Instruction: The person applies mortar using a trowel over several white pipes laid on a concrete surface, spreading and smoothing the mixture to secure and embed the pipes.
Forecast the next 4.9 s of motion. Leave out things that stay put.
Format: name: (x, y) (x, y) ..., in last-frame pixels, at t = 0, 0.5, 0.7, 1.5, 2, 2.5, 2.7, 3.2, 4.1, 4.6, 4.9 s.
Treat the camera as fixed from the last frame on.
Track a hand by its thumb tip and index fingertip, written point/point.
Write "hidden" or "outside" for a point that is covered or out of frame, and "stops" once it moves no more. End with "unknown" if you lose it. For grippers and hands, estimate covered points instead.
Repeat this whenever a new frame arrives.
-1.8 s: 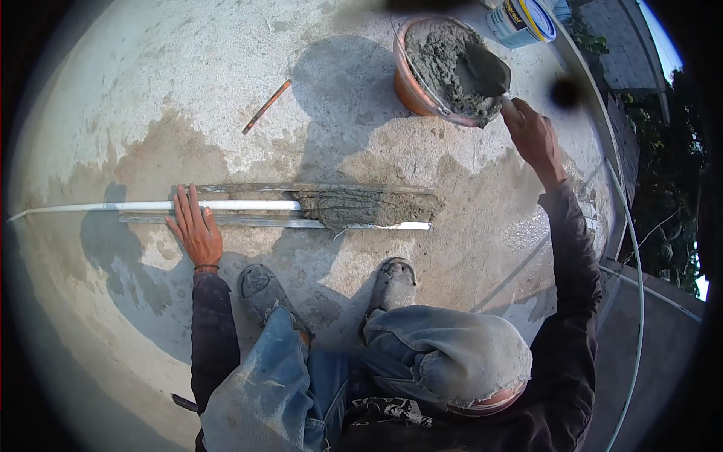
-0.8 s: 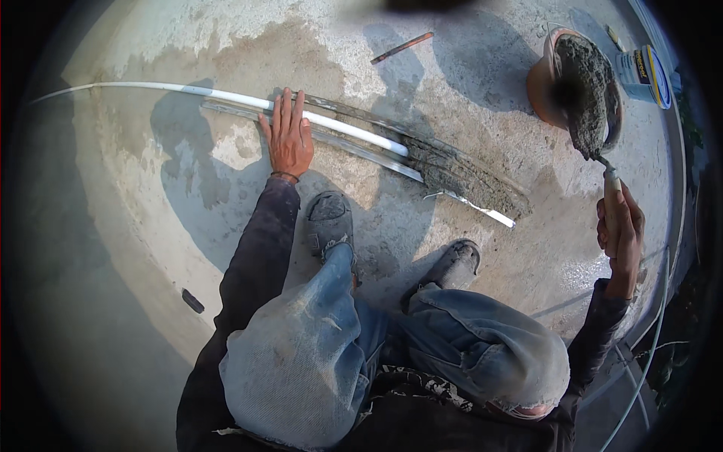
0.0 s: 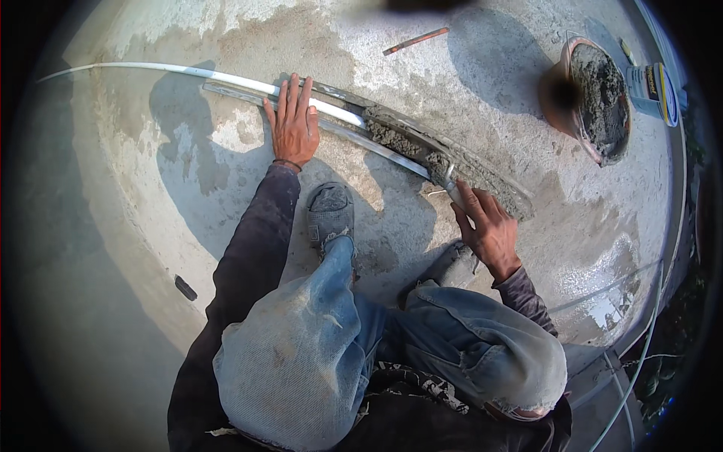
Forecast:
steel trowel with wooden handle: (427, 160) (426, 155) (426, 154) (524, 197) (449, 175) (380, 133) (391, 145) (396, 148) (391, 157) (400, 137) (399, 135)
right hand: (459, 205)/(461, 176) (452, 213)/(456, 184) (453, 213)/(456, 184) (507, 246)/(515, 235) (450, 231)/(453, 220) (401, 188)/(406, 162) (411, 197)/(414, 169) (419, 202)/(422, 174) (419, 207)/(419, 177) (422, 193)/(423, 163) (426, 189)/(427, 160)

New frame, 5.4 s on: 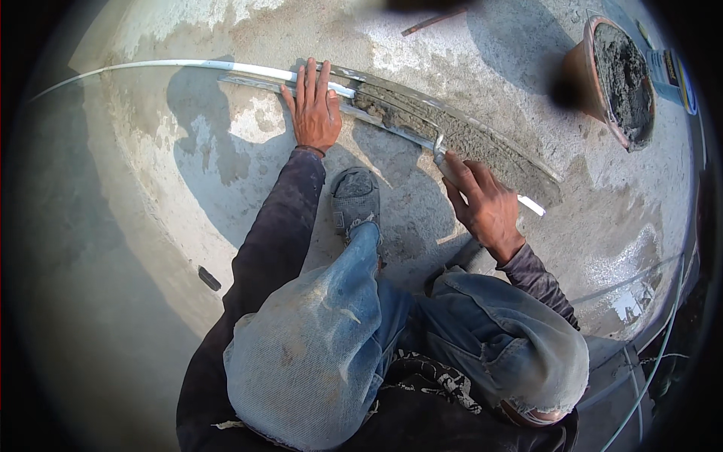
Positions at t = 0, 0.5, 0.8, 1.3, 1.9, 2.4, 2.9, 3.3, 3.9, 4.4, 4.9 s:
steel trowel with wooden handle: (423, 124) (409, 136) (469, 157) (644, 185) (635, 140) (600, 231) (569, 236) (563, 231) (578, 213) (583, 236) (546, 219)
right hand: (450, 180)/(450, 150) (434, 193)/(442, 168) (487, 216)/(494, 197) (628, 243)/(635, 235) (649, 161)/(637, 160) (587, 281)/(583, 270) (547, 276)/(562, 268) (552, 275)/(565, 265) (575, 259)/(584, 245) (562, 278)/(574, 268) (556, 246)/(540, 250)

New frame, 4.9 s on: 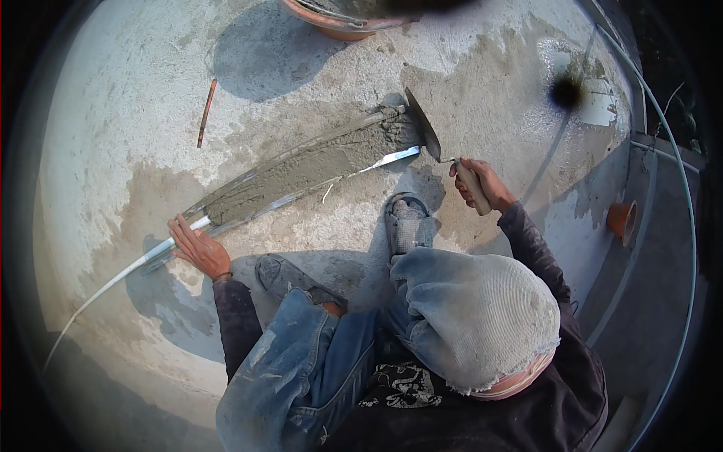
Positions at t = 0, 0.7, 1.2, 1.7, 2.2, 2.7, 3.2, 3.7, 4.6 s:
steel trowel with wooden handle: (433, 145) (425, 140) (431, 173) (410, 164) (460, 162) (431, 185) (433, 159) (345, 191) (378, 180)
right hand: (463, 155)/(455, 172) (458, 151)/(449, 169) (459, 201)/(457, 214) (426, 197)/(435, 196) (455, 203)/(463, 200) (439, 213)/(444, 218) (437, 209)/(448, 198) (381, 217)/(386, 206) (410, 213)/(413, 210)

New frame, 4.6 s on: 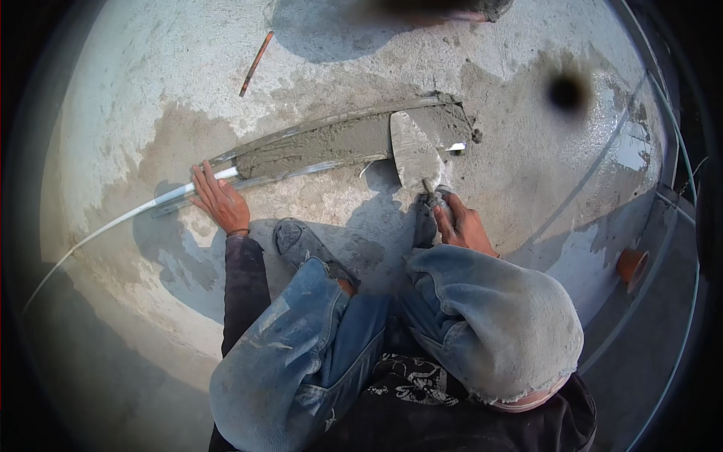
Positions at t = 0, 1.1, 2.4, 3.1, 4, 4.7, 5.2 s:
steel trowel with wooden handle: (419, 167) (420, 67) (478, 145) (492, 142) (324, 168) (521, 7) outside
left hand: (221, 177)/(206, 158) (409, 158)/(410, 96) (399, 157)/(407, 99) (398, 156)/(406, 98) (293, 185)/(274, 124) (293, 187)/(269, 124) (201, 218)/(173, 210)
right hand: (444, 206)/(446, 205) (453, 98)/(454, 89) (495, 178)/(503, 178) (509, 171)/(514, 176) (361, 181)/(374, 169) (555, 54)/(557, 43) outside

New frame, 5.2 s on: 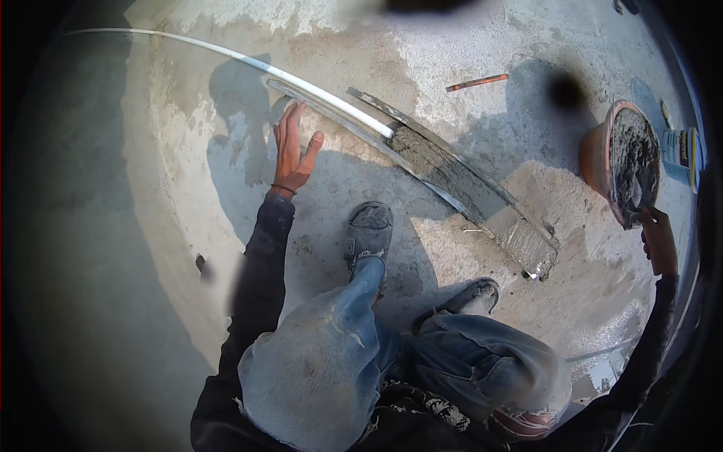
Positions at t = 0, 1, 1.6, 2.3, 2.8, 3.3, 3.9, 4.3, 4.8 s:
steel trowel with wooden handle: (636, 199) (510, 176) (409, 139) (407, 135) (414, 141) (436, 156) (452, 144) (433, 163) (402, 148)
left hand: (325, 134)/(306, 101) (348, 99)/(353, 83) (357, 96)/(370, 87) (358, 96)/(370, 89) (357, 94)/(368, 88) (359, 96)/(368, 89) (357, 93)/(368, 88) (371, 106)/(369, 84) (372, 90)/(386, 64)
right hand: (647, 208)/(645, 219) (550, 205)/(540, 217) (428, 178)/(431, 157) (428, 189)/(428, 161) (433, 191)/(433, 164) (452, 205)/(452, 181) (459, 196)/(464, 188) (428, 212)/(434, 205) (417, 192)/(412, 190)

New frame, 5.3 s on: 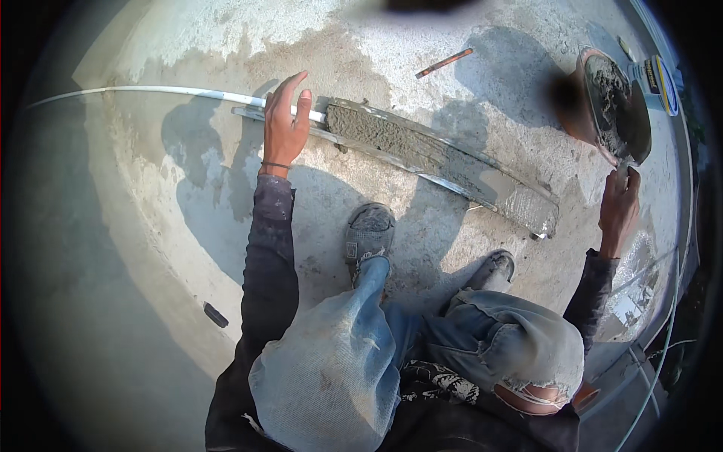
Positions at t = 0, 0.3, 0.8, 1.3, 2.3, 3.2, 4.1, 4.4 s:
steel trowel with wooden handle: (628, 141) (432, 134) (583, 121) (616, 137) (506, 194) (368, 152) (363, 151) (397, 160)
left hand: (308, 89)/(305, 69) (309, 109)/(314, 93) (310, 128)/(306, 107) (321, 124)/(315, 101) (398, 176)/(414, 116) (339, 83)/(351, 60) (369, 68)/(377, 89) (392, 93)/(382, 106)
right hand: (612, 166)/(624, 161) (447, 182)/(448, 176) (574, 175)/(581, 167) (637, 148)/(633, 153) (509, 237)/(513, 235) (377, 177)/(391, 173) (378, 177)/(392, 174) (412, 186)/(424, 182)

